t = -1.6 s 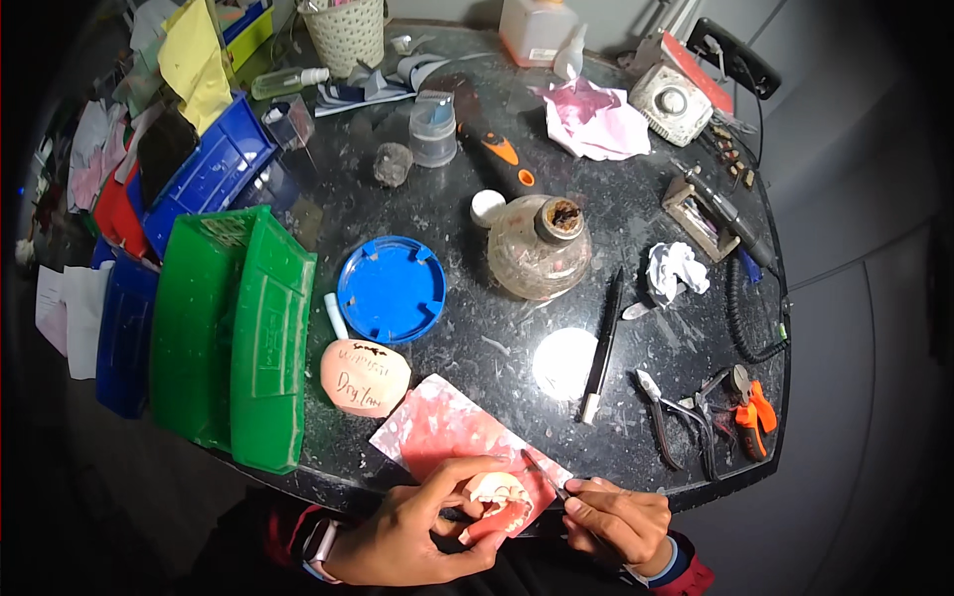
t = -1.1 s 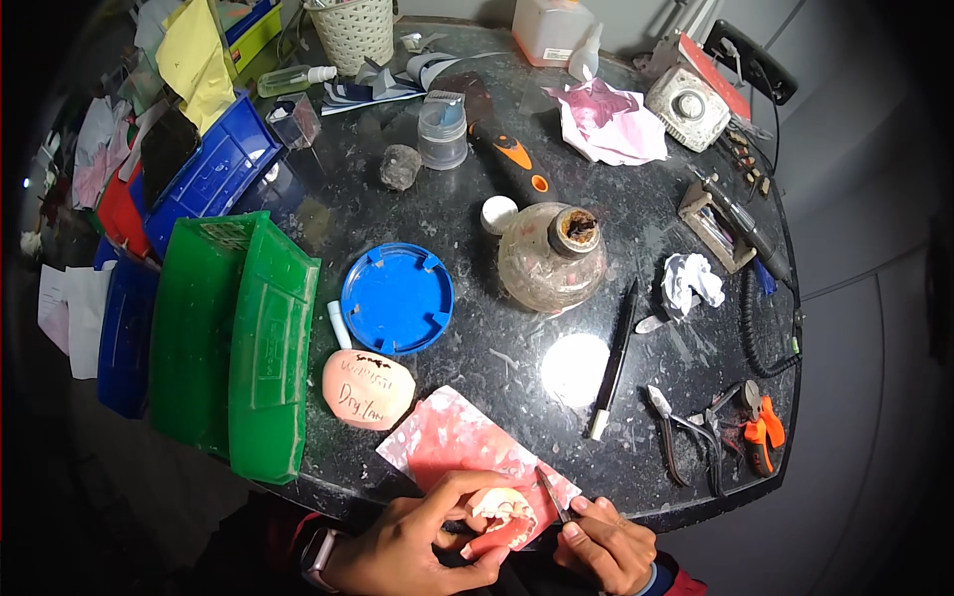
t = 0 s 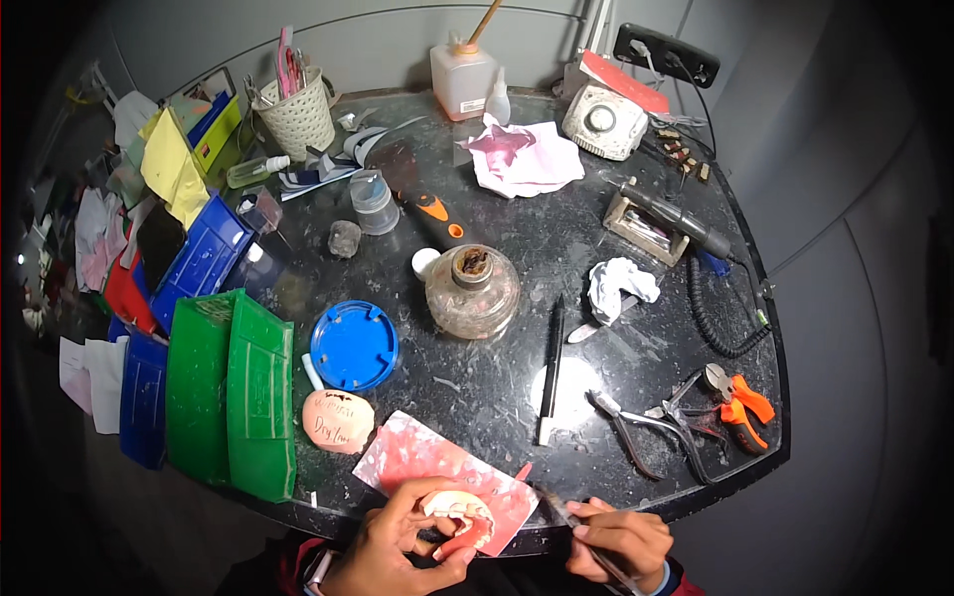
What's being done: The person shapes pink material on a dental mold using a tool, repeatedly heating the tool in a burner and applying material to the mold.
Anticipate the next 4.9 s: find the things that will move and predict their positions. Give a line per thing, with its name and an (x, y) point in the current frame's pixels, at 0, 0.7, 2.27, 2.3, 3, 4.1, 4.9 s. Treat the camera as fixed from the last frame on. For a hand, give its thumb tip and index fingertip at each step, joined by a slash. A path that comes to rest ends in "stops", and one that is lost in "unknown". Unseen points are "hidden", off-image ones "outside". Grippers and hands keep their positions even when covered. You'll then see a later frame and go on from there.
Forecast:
dental mold with pink wax and teeth: (459, 521) (475, 498) (505, 493) (506, 494) (485, 490) (430, 460) (407, 446)
wax knife with brown handle: (587, 542) (576, 531) (576, 526) (575, 526) (592, 521) (593, 266) (595, 269)
small sliver of pink wax: (523, 472) (523, 472) (535, 459) (535, 459) (545, 465) (506, 245) (516, 250)
left hand: (465, 556)/(458, 493) (497, 517)/(478, 456) (498, 520)/(504, 448) (499, 521)/(503, 446) (498, 529)/(474, 443) (457, 509)/(448, 404) (416, 496)/(413, 373)
right hand: (580, 538)/(586, 528) (561, 533)/(567, 517) (555, 531)/(560, 511) (555, 530)/(560, 511) (588, 522)/(602, 509) (604, 256)/(585, 254) (602, 270)/(597, 253)

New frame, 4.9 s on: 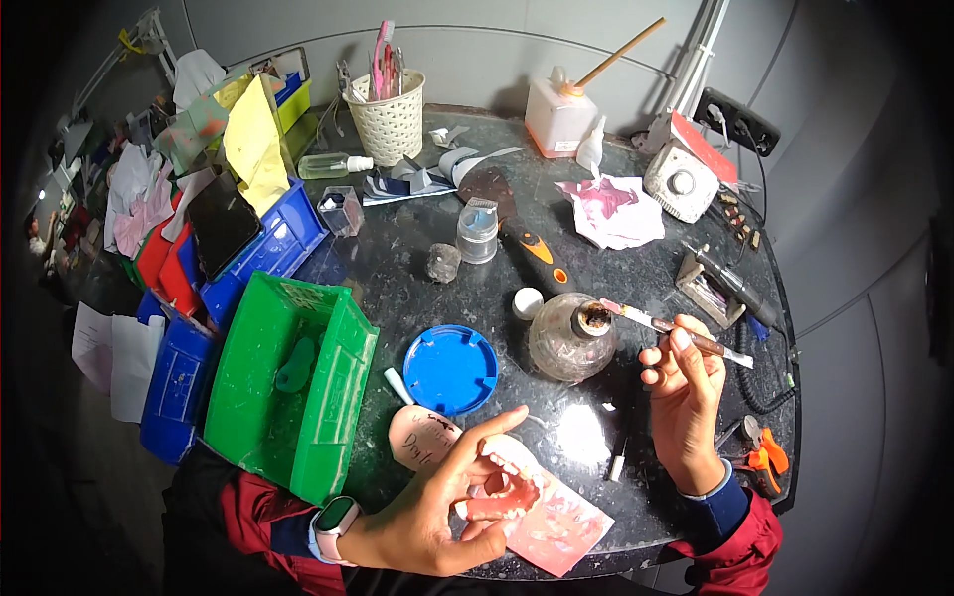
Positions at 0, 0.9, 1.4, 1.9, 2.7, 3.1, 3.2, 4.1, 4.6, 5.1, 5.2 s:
wax knife with brown handle: (677, 332) (679, 334) (682, 336) (683, 337) (684, 337) (680, 337) (683, 338) (680, 336) (679, 335) (686, 335) (700, 348)
left hand: (506, 528)/(516, 413) (502, 521)/(517, 419) (507, 519)/(511, 414) (509, 505)/(520, 429) (470, 451)/(511, 442) (500, 474)/(525, 455) (505, 479)/(526, 456) (482, 466)/(520, 452) (514, 516)/(526, 455) (528, 532)/(526, 460) (530, 528)/(523, 458)
right hand: (685, 335)/(678, 317) (688, 335)/(680, 317) (686, 340)/(681, 321) (688, 339)/(683, 320) (686, 340)/(682, 322) (688, 337)/(684, 320) (689, 338)/(685, 321) (690, 338)/(684, 319) (691, 336)/(684, 318) (701, 336)/(696, 320) (709, 352)/(707, 334)

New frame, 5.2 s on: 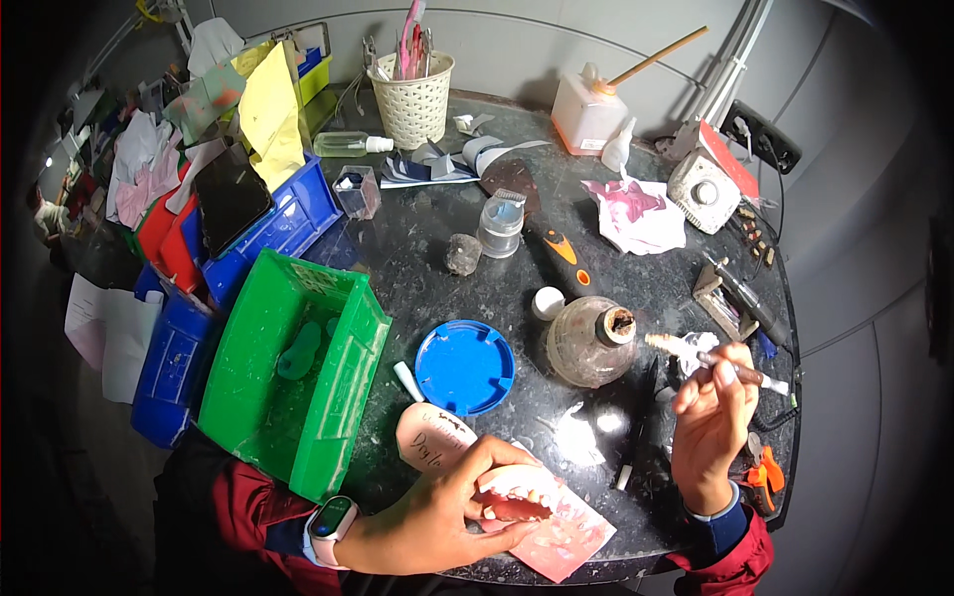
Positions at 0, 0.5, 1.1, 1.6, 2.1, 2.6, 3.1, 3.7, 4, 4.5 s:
wax knife with brown handle: (715, 362) (667, 459) (667, 469) (666, 473) (668, 477) (671, 475) (673, 484) (680, 476) (693, 468) (638, 472)
right hand: (725, 367)/(722, 347) (664, 468)/(671, 446) (654, 478)/(665, 454) (651, 483)/(661, 459) (647, 485)/(658, 463) (649, 484)/(664, 466) (643, 491)/(658, 474) (656, 487)/(674, 459) (678, 475)/(695, 452) (559, 522)/(608, 503)

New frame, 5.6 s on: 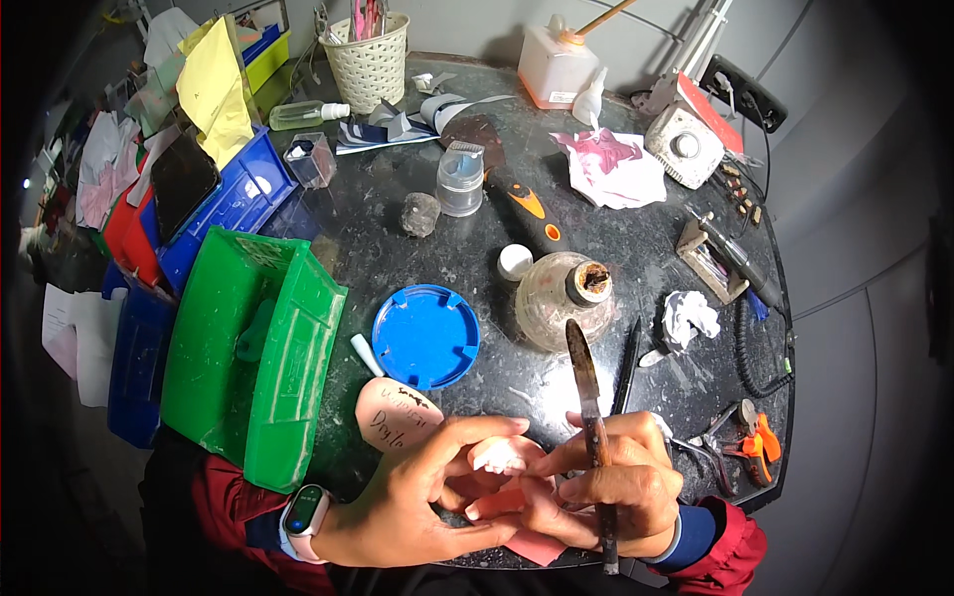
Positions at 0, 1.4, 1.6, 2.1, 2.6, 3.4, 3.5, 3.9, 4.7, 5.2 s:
dental mold with pink wax and teeth: (507, 475) (500, 483) (497, 480) (499, 481) (496, 487) (491, 483) (491, 486) (493, 478) (495, 478) (478, 479)
wax knife with brown handle: (598, 447) (657, 451) (625, 458) (609, 467) (646, 463) (730, 415) (661, 451) (593, 484) (615, 482) (712, 399)
left hand: (513, 531)/(517, 425) (503, 533)/(514, 415) (509, 536)/(518, 410) (509, 541)/(515, 412) (505, 536)/(513, 414) (486, 508)/(518, 440) (486, 511)/(521, 441) (489, 511)/(521, 437) (488, 507)/(517, 429) (497, 523)/(504, 385)
right hand: (524, 491)/(568, 480) (557, 503)/(620, 496) (576, 491)/(607, 497) (568, 514)/(572, 514) (584, 507)/(603, 519) (645, 463)/(669, 454) (582, 500)/(601, 500) (526, 533)/(544, 527) (527, 541)/(562, 527) (686, 405)/(705, 363)

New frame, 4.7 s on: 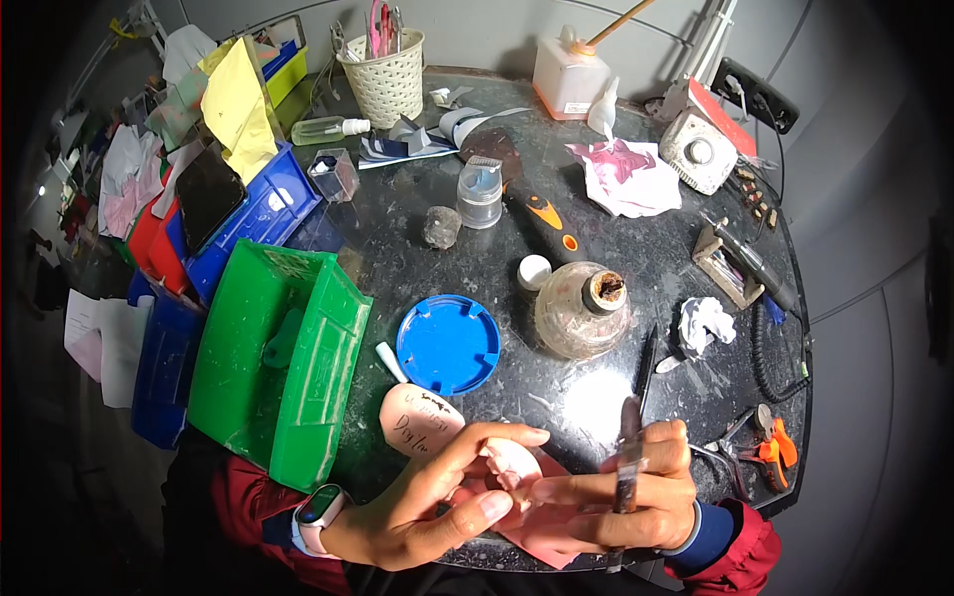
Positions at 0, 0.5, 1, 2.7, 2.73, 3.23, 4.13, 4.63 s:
dental mold with pink wax and teeth: (508, 478) (493, 479) (502, 486) (523, 474) (522, 473) (508, 484) (502, 492) (494, 492)
wax knife with brown handle: (625, 483) (718, 400) (631, 434) (671, 416) (670, 415) (637, 453) (612, 475) (600, 469)
left hand: (501, 505)/(530, 431) (510, 522)/(517, 390) (514, 531)/(535, 411) (480, 472)/(507, 419) (478, 471)/(502, 417) (497, 477)/(509, 407) (490, 474)/(515, 416) (485, 471)/(509, 416)
right hand: (539, 540)/(572, 526) (692, 407)/(710, 366) (563, 475)/(597, 472) (564, 494)/(643, 453) (559, 499)/(640, 451) (560, 511)/(608, 494) (555, 528)/(571, 524) (555, 530)/(573, 522)

